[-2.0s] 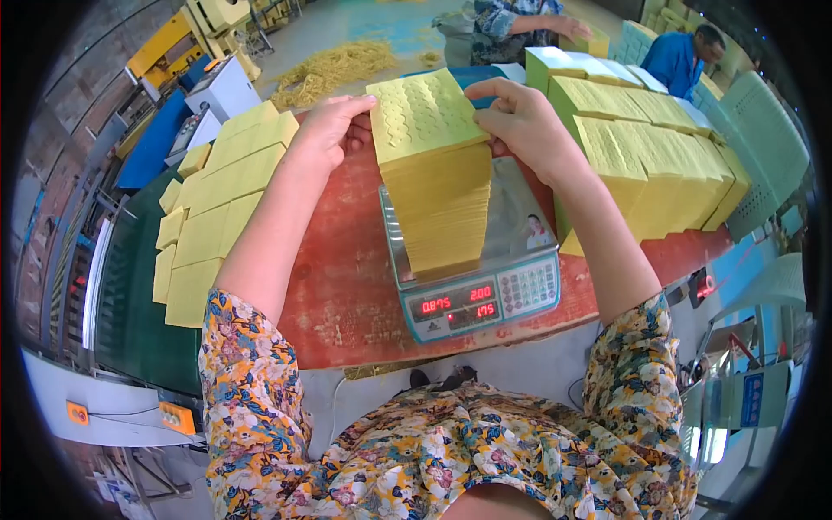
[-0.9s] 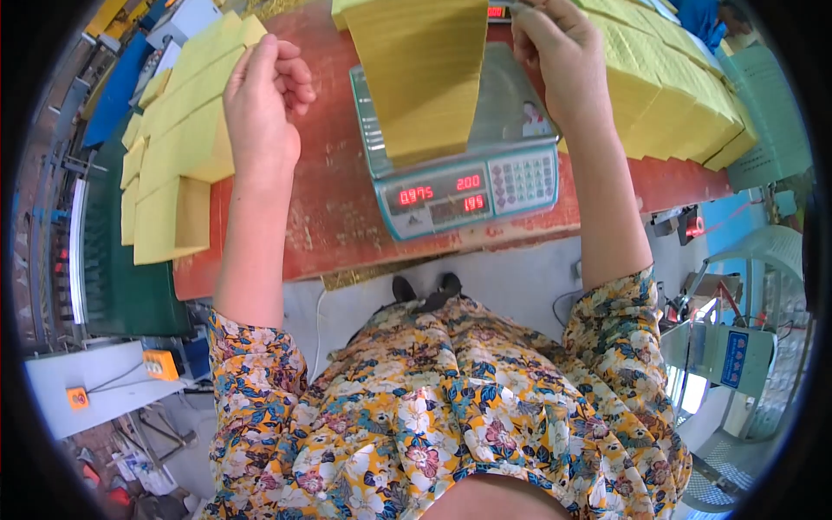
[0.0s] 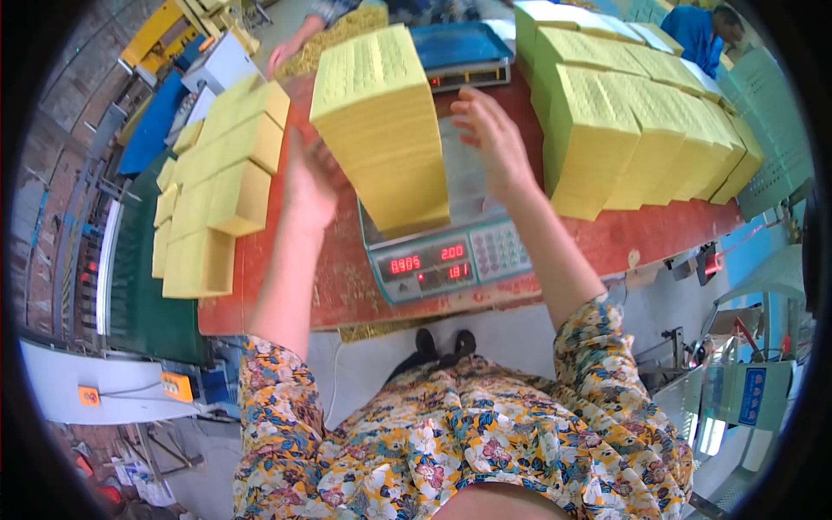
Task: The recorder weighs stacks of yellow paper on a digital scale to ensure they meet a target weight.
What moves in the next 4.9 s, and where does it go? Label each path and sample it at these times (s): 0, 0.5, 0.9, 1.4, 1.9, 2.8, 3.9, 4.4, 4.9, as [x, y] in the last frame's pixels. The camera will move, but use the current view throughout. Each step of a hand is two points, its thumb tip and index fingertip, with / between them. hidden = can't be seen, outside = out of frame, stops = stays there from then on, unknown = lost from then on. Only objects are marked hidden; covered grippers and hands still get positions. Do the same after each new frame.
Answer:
tall stack of yellow paper: [383, 130] [400, 149] [408, 160] [470, 205] [682, 223] [739, 196] [744, 195] stops
left hand: [305, 132]/[335, 132] [357, 182]/[376, 173] [345, 85]/[381, 92] [444, 146]/[466, 150] [707, 188]/[698, 200] [762, 176]/[760, 158] [764, 174]/[760, 171] [763, 228]/[768, 220] [598, 247]/[606, 225]
right hand: [474, 107]/[462, 97] [473, 177]/[462, 160] [481, 241]/[477, 229] [522, 270]/[500, 252] [680, 285]/[671, 272] [735, 243]/[733, 238] [735, 234]/[734, 232] [699, 236]/[701, 232] [592, 231]/[576, 214]

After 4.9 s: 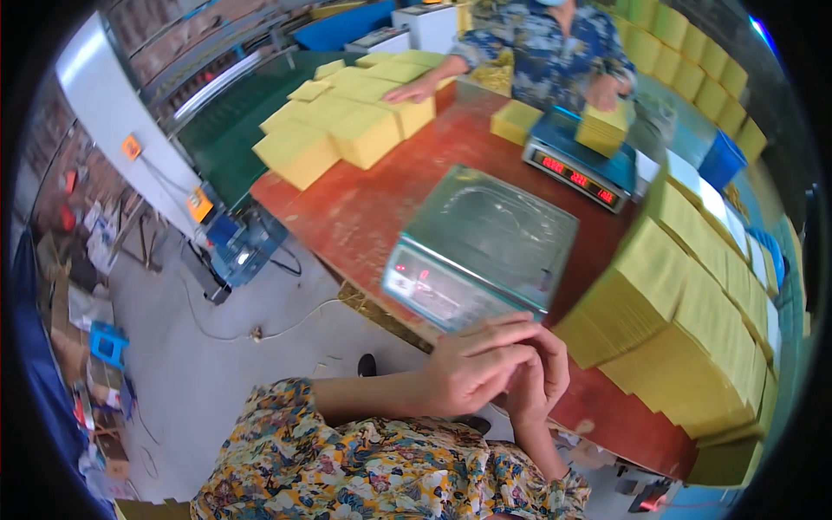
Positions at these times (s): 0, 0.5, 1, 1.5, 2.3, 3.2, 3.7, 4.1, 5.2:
stack of yellow paper: [299, 155] [299, 155] [299, 155] [291, 166] [286, 223] [467, 184] [450, 181] stops
stack of yellow paper: [365, 134] [365, 134] [365, 134] [365, 134] [365, 134] [365, 134] [365, 134] [362, 132] [308, 236]
left hand: [511, 364]/[531, 351] [236, 211]/[238, 202] [266, 150]/[267, 143] [286, 167]/[287, 152] [275, 212]/[283, 192] [414, 204]/[443, 213] [345, 135]/[347, 132] [349, 128]/[337, 109] [271, 227]/[291, 229]
right hand: [529, 355]/[530, 331] [294, 189]/[298, 172] [304, 141]/[304, 136] [288, 167]/[291, 155] [291, 247]/[293, 242] [424, 182]/[450, 153] [388, 179]/[408, 146] [349, 107]/[362, 91] [303, 221]/[330, 206]

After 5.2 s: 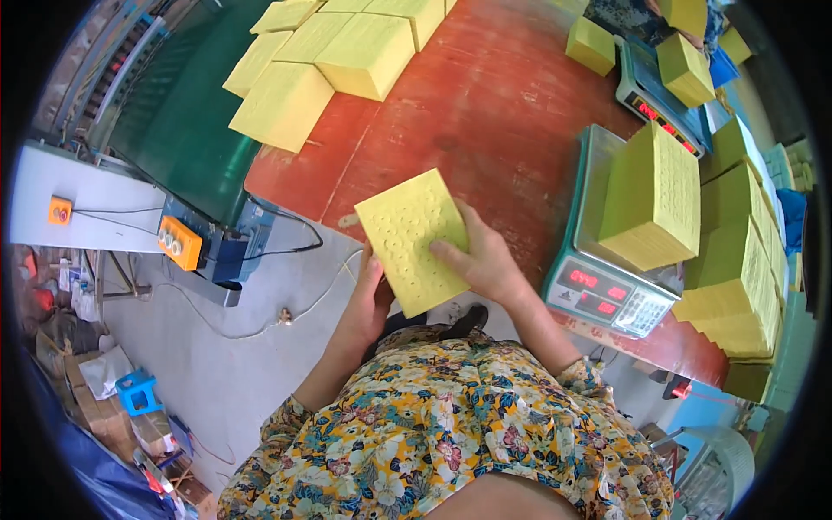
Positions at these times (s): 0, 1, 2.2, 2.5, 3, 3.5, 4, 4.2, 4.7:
stack of yellow paper: [650, 198] [650, 198] [628, 228] [619, 221] [631, 218] stops
stack of yellow paper: [415, 242] [699, 169] [690, 166] [691, 168] [706, 173] stops
left hand: [375, 261]/[383, 239] [717, 132]/[686, 119] [662, 130]/[648, 123] [648, 122]/[645, 131] [527, 129]/[527, 129] [587, 221]/[595, 198] [571, 203]/[586, 190] [524, 200]/[545, 187] [474, 84]/[483, 88]
right hand: [438, 244]/[454, 203] [723, 175]/[702, 165] [708, 180]/[686, 167] [709, 194]/[682, 166] [714, 267]/[696, 232] [713, 306]/[700, 274] [700, 311]/[688, 286] [671, 299]/[646, 280] [546, 160]/[502, 153]

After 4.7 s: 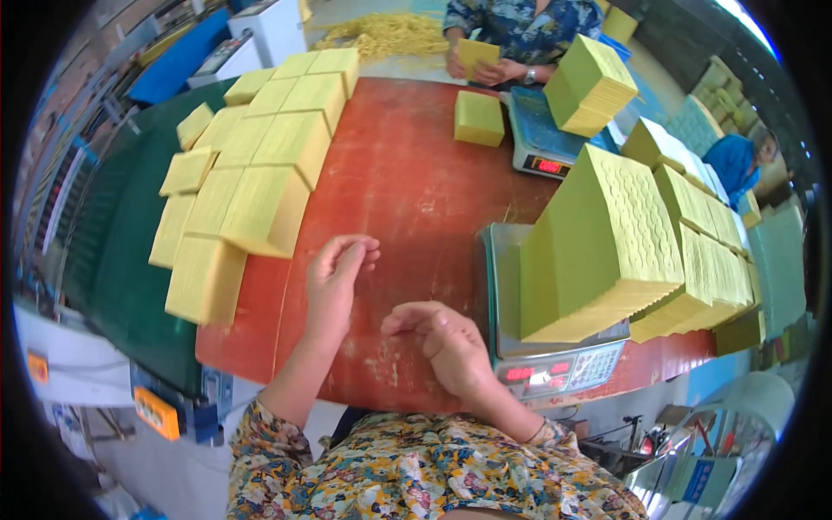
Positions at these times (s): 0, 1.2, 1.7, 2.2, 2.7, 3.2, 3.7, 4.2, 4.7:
thin sheaf of yellow paper: hidden [478, 108] [455, 193] [378, 316] [630, 174] [616, 194] hidden hidden hidden
left hand: [358, 243]/[369, 240] [471, 127]/[467, 128] [429, 198]/[436, 192] [334, 326]/[345, 319] [586, 145]/[574, 155] [584, 170]/[572, 185] [537, 220]/[533, 227] [532, 325]/[534, 315] [541, 328]/[545, 321]
right hand: [441, 312]/[400, 312] [413, 293]/[396, 287] [462, 262]/[435, 255] [397, 351]/[392, 311] [669, 194]/[670, 156] [642, 208]/[647, 174] [690, 249]/[683, 229] unknown

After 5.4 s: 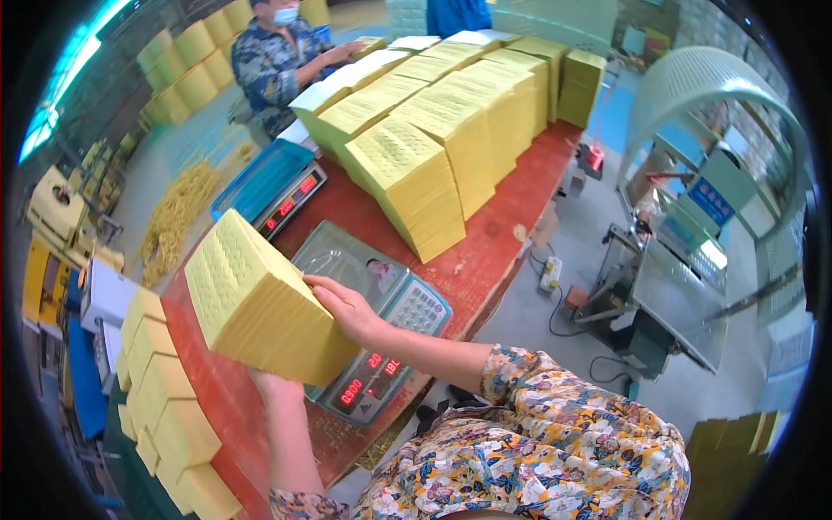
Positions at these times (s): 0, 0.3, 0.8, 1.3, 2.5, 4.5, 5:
stack of yellow paper: [309, 338] [329, 348] [355, 346] [540, 213] [579, 130] [571, 120] [571, 120]
stack of yellow paper: [247, 289] [269, 306] [294, 304] [502, 199] [566, 95] hidden hidden
stack of yellow paper: hidden hidden hidden hidden hidden [186, 427] [217, 442]
stack of yellow paper: hidden hidden hidden hidden hidden [158, 390] [185, 398]
left hand: [247, 333]/[263, 314] [195, 326]/[227, 296] [242, 305]/[271, 291] [483, 184]/[488, 191] [578, 88]/[565, 108] [195, 413]/[174, 413] [234, 426]/[202, 425]
right hand: [318, 290]/[307, 281] [357, 324]/[350, 304] [381, 331]/[360, 340] [546, 250]/[519, 246] [590, 151]/[584, 151] [157, 382]/[146, 369] [187, 389]/[178, 373]

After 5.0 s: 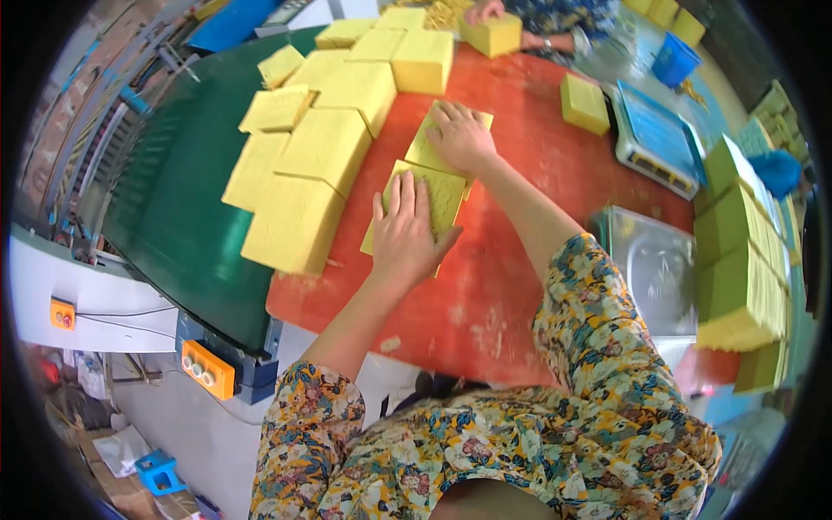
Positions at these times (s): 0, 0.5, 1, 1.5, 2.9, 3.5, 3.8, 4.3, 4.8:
stack of yellow paper: [416, 214] [474, 374] [450, 372] [658, 363] [685, 307] stops
stack of yellow paper: [449, 143] [542, 328] [547, 359] [547, 359] [491, 332] [453, 359] [573, 351] [706, 225] [692, 217]
left hand: [456, 228]/[417, 180] [499, 397]/[486, 346] [462, 391]/[451, 347] [556, 354]/[596, 311] [452, 383]/[412, 339] [427, 383]/[441, 358] [521, 403]/[535, 354] [735, 217]/[697, 199] [721, 217]/[676, 195]
right hand: [429, 131]/[435, 109] [522, 279]/[540, 245] [470, 393]/[455, 375] [628, 445]/[686, 375] [527, 338]/[529, 317] [503, 395]/[515, 356] [647, 401]/[622, 348] [726, 220]/[702, 220] [716, 229]/[693, 231]

